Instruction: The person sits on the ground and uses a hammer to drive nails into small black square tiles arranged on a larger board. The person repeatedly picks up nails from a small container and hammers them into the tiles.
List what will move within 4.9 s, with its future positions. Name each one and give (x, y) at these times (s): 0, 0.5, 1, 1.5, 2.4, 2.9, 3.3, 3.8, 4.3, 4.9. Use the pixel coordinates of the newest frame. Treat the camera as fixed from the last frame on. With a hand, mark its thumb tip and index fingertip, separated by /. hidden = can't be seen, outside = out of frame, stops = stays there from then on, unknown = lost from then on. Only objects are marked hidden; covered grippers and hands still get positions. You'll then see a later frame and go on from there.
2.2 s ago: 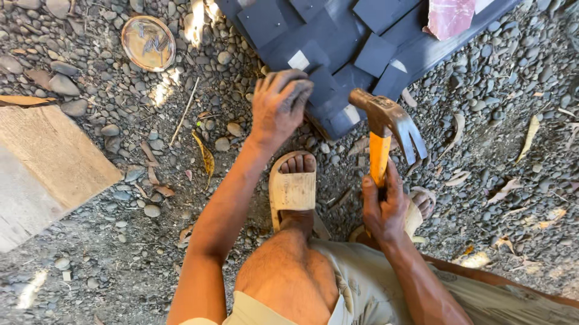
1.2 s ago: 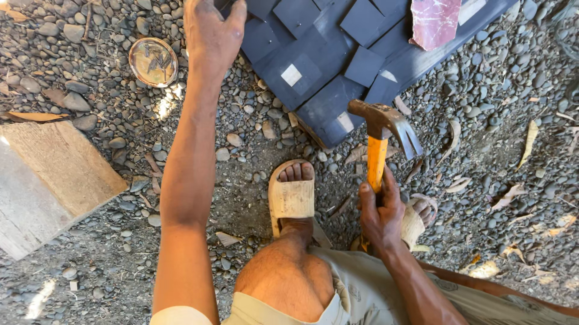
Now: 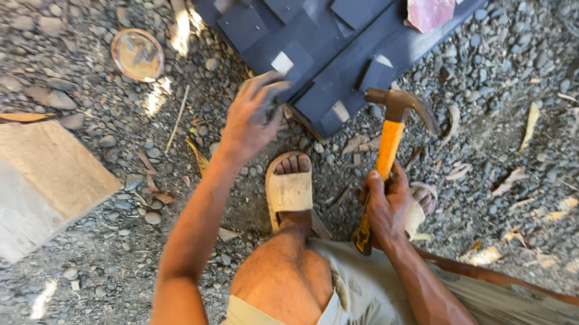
claw hammer with orange handle: (388, 152) (379, 145) (373, 153) (367, 151) (370, 151) (369, 151) (369, 151) (368, 150) (366, 152) (364, 153)
small black square tile: (318, 99) (318, 99) (318, 99) (318, 99) (334, 89) (331, 87) stops
small metal nail: hidden hidden hidden (153, 87) hidden hidden hidden hidden (339, 101) (336, 100)
left hand: (277, 106)/(285, 83) (141, 77)/(133, 69) (154, 58)/(149, 52) (166, 82)/(163, 76) (333, 99)/(337, 93) (333, 98)/(336, 92) (333, 99)/(336, 93) (334, 98)/(337, 91) (334, 103)/(338, 91) (333, 103)/(334, 92)
right hand: (375, 170)/(384, 154) (365, 169)/(367, 162) (361, 173)/(369, 157) (359, 172)/(369, 158) (364, 172)/(378, 157) (363, 172)/(377, 158) (362, 172)/(375, 158) (362, 172)/(375, 157) (359, 175)/(382, 152) (357, 177)/(378, 153)

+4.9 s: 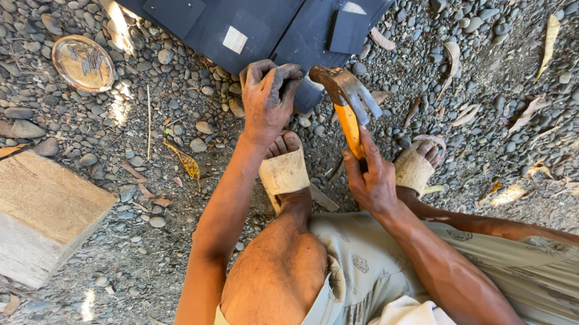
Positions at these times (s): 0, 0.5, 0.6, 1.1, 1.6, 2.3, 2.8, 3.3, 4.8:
small black square tile: (291, 61) (290, 61) (290, 61) (293, 59) (296, 60) (284, 75) stops
left hand: (301, 80)/(297, 68) (299, 79)/(295, 70) (298, 80)/(295, 70) (297, 82)/(293, 65) (299, 78)/(294, 63) (242, 105)/(224, 91) (77, 92)/(67, 89) (93, 71)/(86, 70) (251, 86)/(250, 85)
right hand: (347, 155)/(365, 126) (346, 157)/(368, 138) (344, 155)/(359, 132) (341, 155)/(354, 129) (345, 155)/(354, 133) (351, 152)/(369, 126) (345, 151)/(362, 128) (341, 151)/(359, 126) (347, 147)/(364, 120)

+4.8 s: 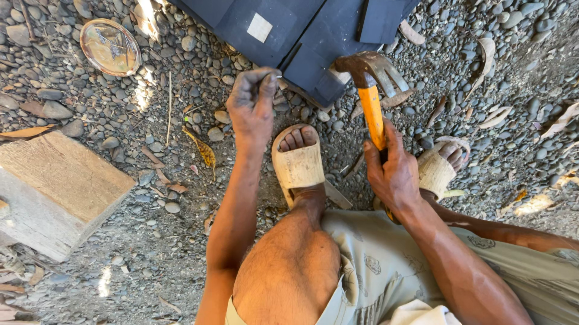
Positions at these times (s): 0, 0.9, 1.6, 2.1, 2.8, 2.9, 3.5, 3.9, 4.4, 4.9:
claw hammer with orange handle: (373, 117) (376, 118) (375, 116) (376, 116) (376, 117) (376, 116) (375, 116) (375, 116) (362, 137) (349, 133)
small metal nail: (279, 77) (282, 80) (293, 69) (295, 67) (304, 75) (304, 75) (301, 74) (302, 74) (302, 75) hidden
left hand: (276, 78)/(275, 77) (282, 88)/(280, 79) (294, 70)/(288, 67) (298, 70)/(291, 65) (304, 76)/(296, 70) (304, 76)/(297, 70) (301, 78)/(294, 71) (303, 78)/(295, 72) (300, 80)/(294, 74) (296, 78)/(292, 75)
right hand: (369, 146)/(388, 119) (371, 147)/(391, 119) (369, 145)/(390, 117) (370, 146)/(389, 117) (371, 146)/(391, 118) (371, 146)/(391, 119) (370, 146)/(392, 120) (371, 146)/(392, 120) (361, 159)/(378, 133) (352, 155)/(359, 134)

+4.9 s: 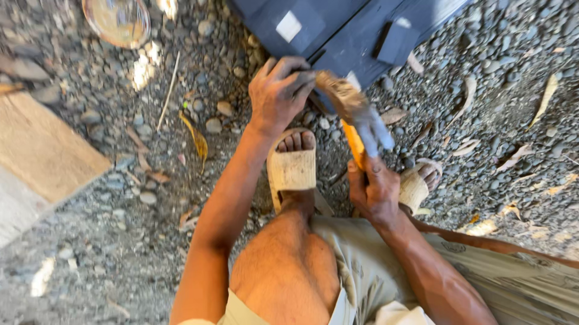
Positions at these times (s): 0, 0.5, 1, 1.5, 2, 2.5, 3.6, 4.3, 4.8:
claw hammer with orange handle: (355, 140) (361, 142) (352, 133) (352, 135) (363, 139) (380, 133) (372, 139) (383, 147) (438, 132)
small black square tile: (329, 67) (335, 61) (332, 67) (336, 67) (331, 69) (278, 34) (271, 33) stops
left hand: (315, 79)/(313, 74) (317, 80)/(315, 75) (319, 81)/(313, 71) (326, 101)/(313, 63) (322, 102)/(309, 64) (278, 65)/(252, 28) (117, 19)/(96, 12) (100, 32)/(102, 22) (406, 74)/(416, 62)
right hand: (353, 162)/(366, 143) (353, 162)/(365, 144) (352, 158)/(367, 139) (355, 158)/(365, 143) (357, 162)/(377, 138) (368, 161)/(387, 136) (365, 167)/(368, 147) (374, 172)/(383, 149) (417, 146)/(422, 135)

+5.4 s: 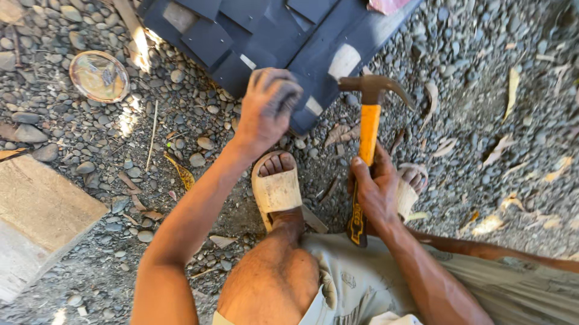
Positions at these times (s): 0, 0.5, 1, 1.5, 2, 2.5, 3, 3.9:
claw hammer with orange handle: (368, 137) (357, 139) stops
small black square tile: (299, 93) (308, 80) stops
left hand: (294, 99)/(294, 94) (306, 86)/(306, 80) (312, 90)/(302, 74) (314, 99)/(314, 86) (313, 99)/(313, 88) (308, 91)/(310, 82) (313, 84)/(314, 79) (314, 83)/(316, 78)

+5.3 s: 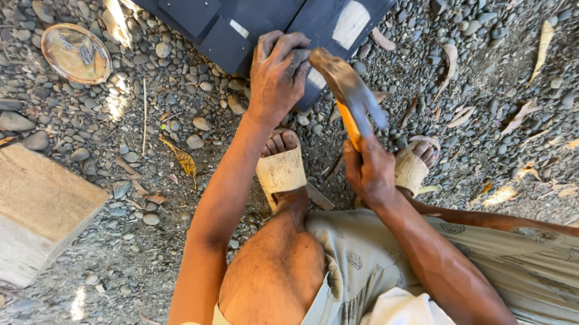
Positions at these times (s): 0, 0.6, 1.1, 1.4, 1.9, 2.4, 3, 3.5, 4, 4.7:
claw hammer with orange handle: (349, 122) (352, 119) (365, 123) (350, 112) (354, 117) (343, 118) (358, 130) (362, 125) (361, 117) (313, 135)
small black square tile: (299, 58) (297, 57) (297, 55) (296, 52) (293, 58) (290, 63) (292, 66) (285, 70) (279, 69) (275, 69)
left hand: (307, 61)/(306, 54) (305, 61)/(306, 54) (305, 62)/(305, 58) (306, 60)/(305, 55) (303, 61)/(301, 57) (308, 69)/(297, 30) (309, 71)/(296, 34) (310, 77)/(294, 38) (314, 101)/(285, 42) (313, 86)/(285, 53)
right hand: (348, 143)/(360, 130) (351, 146)/(369, 121) (357, 148)/(380, 123) (351, 141)/(367, 115) (350, 140)/(367, 116) (347, 142)/(363, 114) (351, 148)/(365, 127) (358, 151)/(375, 123) (355, 148)/(370, 123) (329, 161)/(327, 135)

